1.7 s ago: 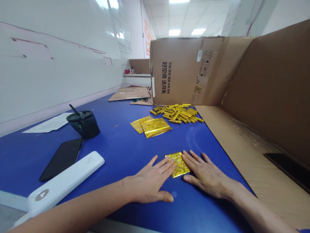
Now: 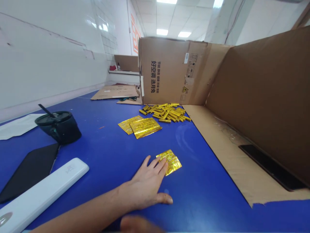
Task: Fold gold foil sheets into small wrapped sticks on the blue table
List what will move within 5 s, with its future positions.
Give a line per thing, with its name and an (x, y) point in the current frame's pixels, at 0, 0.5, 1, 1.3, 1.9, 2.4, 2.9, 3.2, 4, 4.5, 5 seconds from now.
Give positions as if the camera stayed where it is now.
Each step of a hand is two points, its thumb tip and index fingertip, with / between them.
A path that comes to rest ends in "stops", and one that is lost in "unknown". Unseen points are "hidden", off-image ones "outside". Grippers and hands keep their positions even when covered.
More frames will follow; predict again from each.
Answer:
left hand: (174, 200)/(171, 166) (171, 193)/(171, 166) unknown

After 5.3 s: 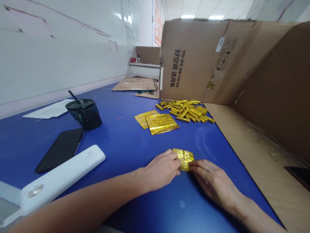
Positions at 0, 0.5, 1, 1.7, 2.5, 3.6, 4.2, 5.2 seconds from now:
left hand: (180, 173)/(179, 170) (179, 166)/(180, 168) (180, 166)/(180, 169) (180, 165)/(181, 168) (179, 167)/(178, 172) (176, 162)/(176, 160) (183, 184)/(182, 171) (184, 191)/(178, 173)
right hand: (196, 173)/(187, 172) (194, 169)/(189, 171) (192, 172)/(184, 172) (193, 170)/(183, 164) (192, 168)/(188, 171) (193, 169)/(194, 175) (191, 183)/(191, 175) (186, 207)/(187, 175)

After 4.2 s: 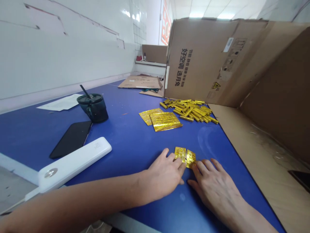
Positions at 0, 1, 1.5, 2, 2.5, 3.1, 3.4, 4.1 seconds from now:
left hand: (184, 179)/(183, 167) (185, 185)/(179, 169) (187, 172)/(187, 165) (183, 176)/(188, 165) (185, 176)/(190, 165) (186, 177)/(192, 166) (187, 177)/(192, 166) (184, 177)/(191, 164)
right hand: (192, 178)/(192, 171) (186, 200)/(188, 171) (188, 198)/(187, 170) (190, 181)/(186, 160) (190, 173)/(186, 153) (192, 150)/(188, 148) (182, 146)/(185, 150) (185, 148)/(187, 150)

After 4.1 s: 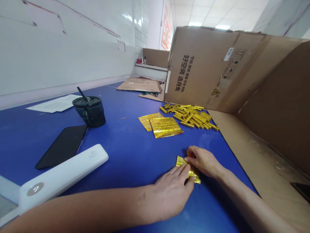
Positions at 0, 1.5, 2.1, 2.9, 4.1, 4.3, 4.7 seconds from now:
right hand: (187, 158)/(190, 159) (175, 151)/(180, 133) (173, 150)/(180, 133) (185, 150)/(187, 142) (199, 196)/(191, 186) (199, 196)/(191, 186) (199, 180)/(195, 186)

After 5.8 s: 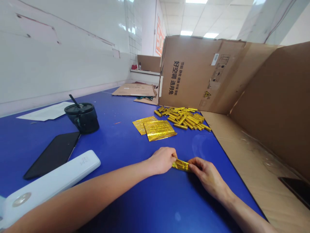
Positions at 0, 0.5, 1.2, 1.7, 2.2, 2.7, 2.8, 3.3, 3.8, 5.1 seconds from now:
small folded gold foil sheet: (181, 166) (180, 166) (188, 156) (187, 168) (186, 180) (189, 183) (189, 184) (184, 167) (183, 163) (178, 167)
left hand: (174, 158)/(175, 161) (175, 161)/(175, 157) (179, 157)/(179, 157) (192, 156)/(194, 171) (180, 173)/(184, 179) (188, 172)/(183, 185) (191, 175)/(183, 186) (181, 162)/(181, 172) (178, 157)/(178, 161) (171, 178)/(175, 169)
right hand: (190, 163)/(187, 167) (188, 162)/(187, 165) (194, 157)/(191, 155) (201, 164)/(197, 171) (195, 168)/(194, 177) (194, 166)/(196, 175) (194, 166)/(195, 176) (191, 162)/(188, 166) (191, 158)/(187, 165) (184, 181)/(181, 176)

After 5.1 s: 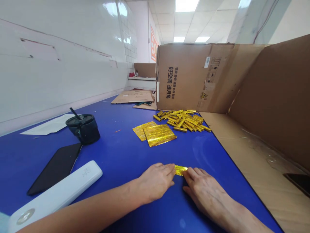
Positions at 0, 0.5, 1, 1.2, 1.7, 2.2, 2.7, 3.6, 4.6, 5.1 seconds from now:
small folded gold foil sheet: (180, 171) (179, 170) (181, 170) (180, 170) (179, 171) (179, 170) (173, 170) (180, 174) (173, 172) (179, 172)
left hand: (174, 183)/(178, 173) (182, 196)/(179, 170) (188, 215)/(185, 170) (181, 213)/(178, 169) outside/(180, 180) (181, 228)/(179, 180) (174, 185)/(170, 168) outside/(181, 183) (174, 207)/(173, 173) (189, 222)/(182, 172)
right hand: (187, 186)/(184, 180) (180, 201)/(181, 173) (182, 204)/(182, 172) (183, 204)/(183, 172) (186, 183)/(181, 164) (184, 183)/(181, 163) (176, 206)/(176, 174) (185, 183)/(183, 165) (177, 202)/(178, 171) (177, 202)/(177, 171)

